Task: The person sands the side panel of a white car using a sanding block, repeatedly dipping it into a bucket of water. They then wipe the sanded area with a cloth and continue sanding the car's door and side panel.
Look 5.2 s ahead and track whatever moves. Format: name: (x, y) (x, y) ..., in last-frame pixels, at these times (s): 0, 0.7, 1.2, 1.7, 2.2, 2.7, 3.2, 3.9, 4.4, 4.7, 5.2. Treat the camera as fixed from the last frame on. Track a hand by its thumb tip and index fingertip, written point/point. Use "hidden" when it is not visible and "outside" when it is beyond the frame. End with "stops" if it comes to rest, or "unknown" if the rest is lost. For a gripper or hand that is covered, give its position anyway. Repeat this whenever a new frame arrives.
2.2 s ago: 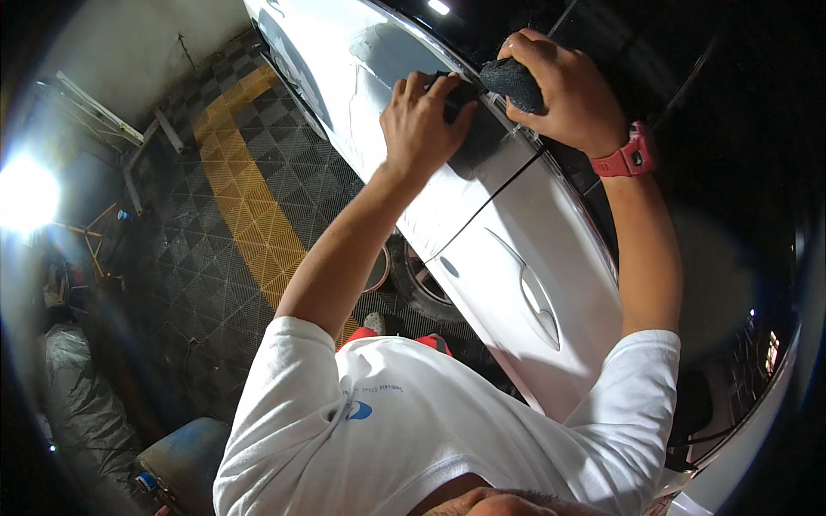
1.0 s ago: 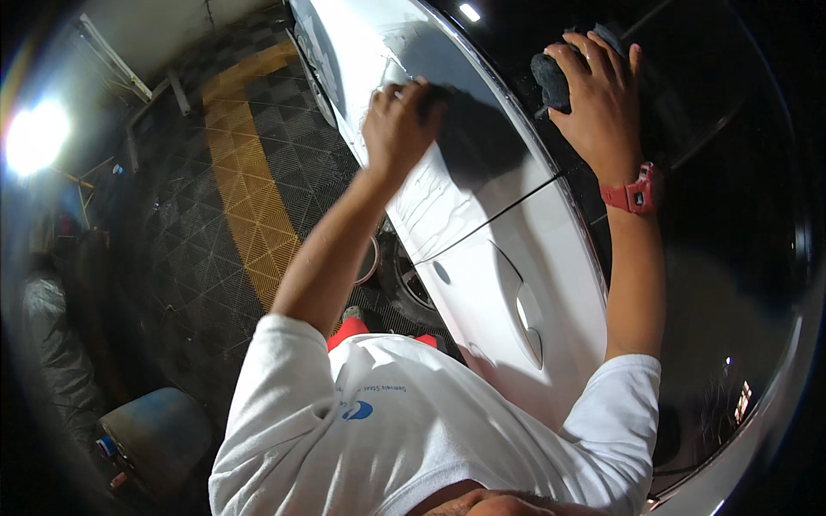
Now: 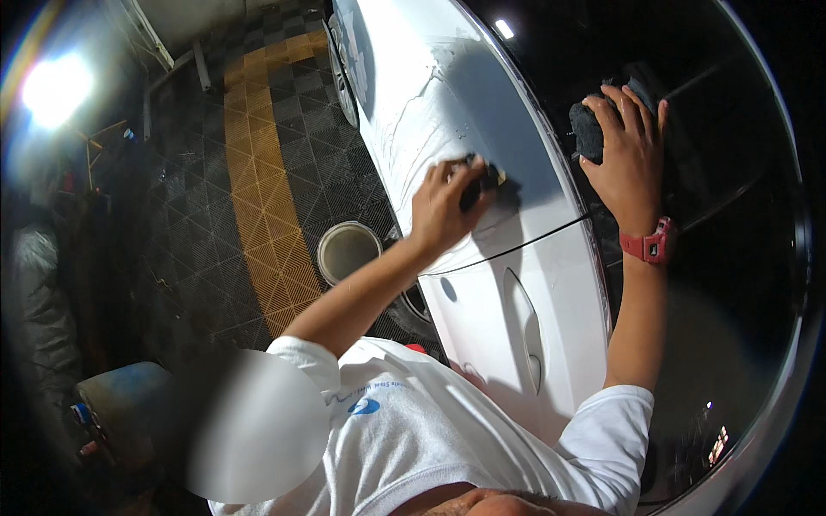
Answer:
black sanding block with sandpaper: (474, 186) (426, 88) (447, 117) (454, 129) (471, 184) (471, 201) (496, 216) (490, 217) (451, 128) (479, 179) (507, 209)
dark gray cloth: (590, 130) (568, 141) (622, 90) (633, 118) (635, 125) (629, 129) (627, 130) (621, 128) (615, 116) (620, 123) (616, 128)
left hand: (479, 178)/(474, 146) (449, 111)/(430, 86) (461, 138)/(446, 106) (462, 149)/(448, 115) (473, 186)/(463, 149) (476, 208)/(465, 169) (490, 218)/(496, 181) (492, 217)/(489, 178) (468, 145)/(454, 117) (483, 191)/(474, 162) (509, 216)/(501, 184)
right hand: (590, 151)/(589, 99) (572, 152)/(556, 109) (612, 105)/(611, 55) (631, 134)/(628, 84) (633, 138)/(628, 87) (629, 147)/(621, 92) (627, 147)/(618, 90) (625, 146)/(614, 90) (607, 138)/(609, 86) (598, 136)/(603, 86) (596, 142)/(602, 87)

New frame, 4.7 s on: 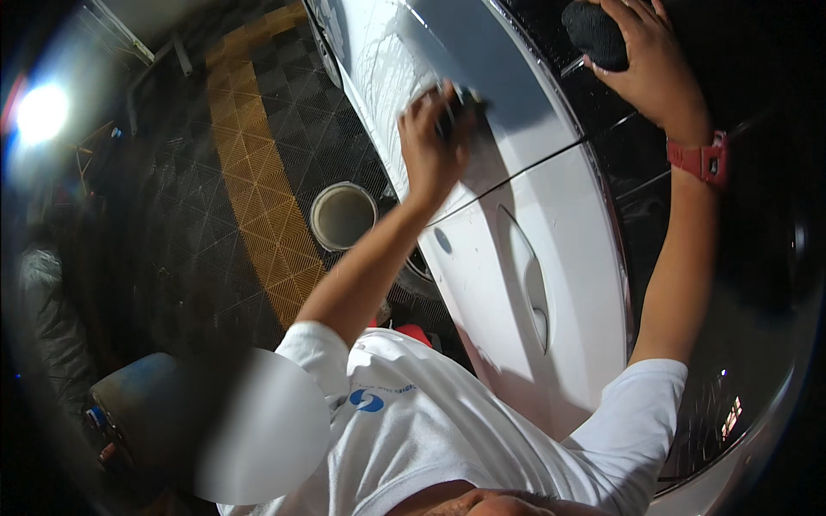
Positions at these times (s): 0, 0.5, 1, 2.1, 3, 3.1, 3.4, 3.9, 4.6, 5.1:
black sanding block with sandpaper: (454, 115) (487, 142) (486, 150) (423, 104) (446, 145) (434, 121) (429, 89) (447, 100) (387, 23) (410, 50)
dark gray cloth: (596, 34) (593, 39) (575, 31) (577, 35) (580, 45) (578, 45) (576, 45) (576, 45) (567, 39) (573, 44)
left hand: (460, 127)/(447, 96) (491, 150)/(477, 115) (488, 156)/(478, 120) (436, 107)/(418, 84) (451, 133)/(438, 106) (447, 122)/(434, 94) (437, 98)/(418, 75) (458, 114)/(443, 77) (407, 20)/(384, 10) (426, 51)/(404, 32)
right hand: (574, 50)/outside (573, 55)/outside (583, 50)/outside (583, 54)/outside (587, 65)/(566, 6) (587, 65)/(567, 5) (583, 70)/(564, 8) (583, 71)/(564, 9) (576, 65)/(553, 0) (583, 69)/(559, 6)

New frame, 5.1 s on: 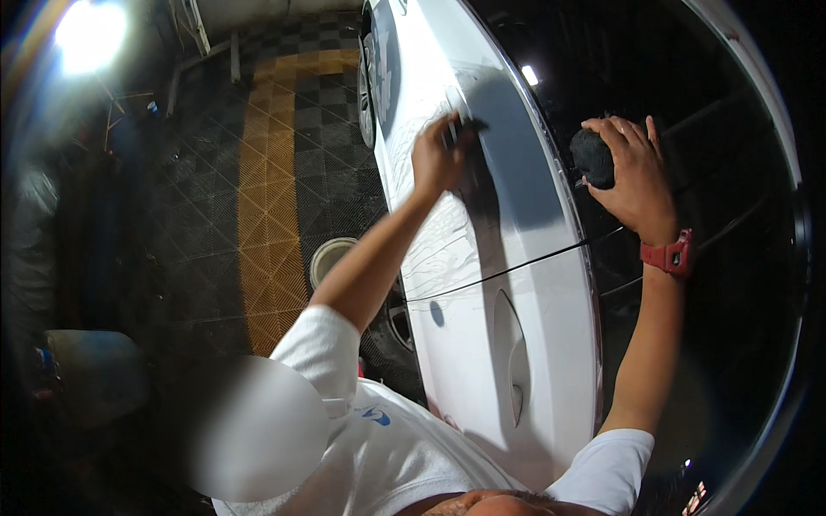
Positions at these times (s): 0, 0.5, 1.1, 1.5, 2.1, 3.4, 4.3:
black sanding block with sandpaper: (456, 133) (460, 174) (466, 257) (465, 248) (432, 113) (470, 69) (483, 78)
dark gray cloth: (592, 157) (594, 157) (590, 156) (592, 160) (582, 152) (613, 137) (684, 98)
left hand: (469, 137)/(455, 115) (466, 179)/(457, 153) (473, 266)/(471, 237) (470, 256)/(468, 227) (446, 115)/(430, 100) (482, 74)/(475, 57) (494, 85)/(488, 67)
right hand: (596, 179)/(589, 123) (597, 178)/(591, 122) (593, 176)/(588, 122) (596, 181)/(590, 126) (586, 174)/(581, 116) (619, 144)/(612, 100) (672, 113)/(684, 72)

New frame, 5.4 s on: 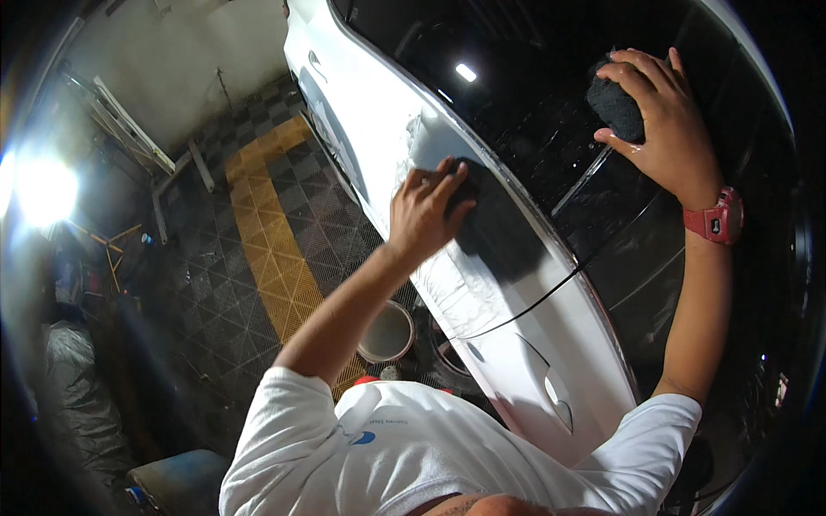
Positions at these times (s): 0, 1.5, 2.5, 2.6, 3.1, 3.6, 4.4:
black sanding block with sandpaper: (454, 187) (333, 355) (346, 360) (343, 351) (300, 303) (230, 337) (363, 325)
dark gray cloth: (617, 103) (379, 324) (371, 338) (357, 335) (355, 136) (494, 233) (382, 347)
left hand: (467, 190)/(461, 157) (320, 341)/(339, 338) (334, 348)/(345, 352) (334, 337)/(337, 340) (287, 288)/(295, 283) (221, 324)/(232, 326) (345, 302)/(350, 304)
right hand: (613, 126)/(606, 69) (372, 332)/(382, 315) (371, 324)/(377, 330) (357, 318)/(364, 324) (365, 151)/(343, 128) (485, 251)/(483, 223) (364, 357)/(378, 325)

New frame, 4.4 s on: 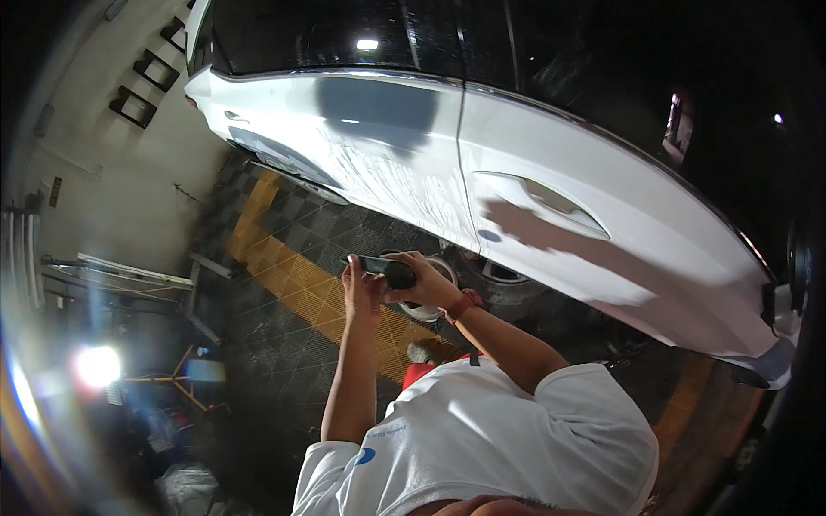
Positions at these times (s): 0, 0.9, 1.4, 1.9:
black sanding block with sandpaper: (377, 268) (417, 287) (423, 269) (434, 288)
dark gray cloth: (401, 276) (443, 315) (454, 314) (465, 314)
left hand: (350, 258)/(361, 262) (386, 91)/(340, 103) (366, 83)/(324, 100) (412, 121)/(363, 112)
right hand: (390, 295)/(386, 258) (420, 299)/(425, 284) (426, 278)/(428, 267) (440, 295)/(437, 288)

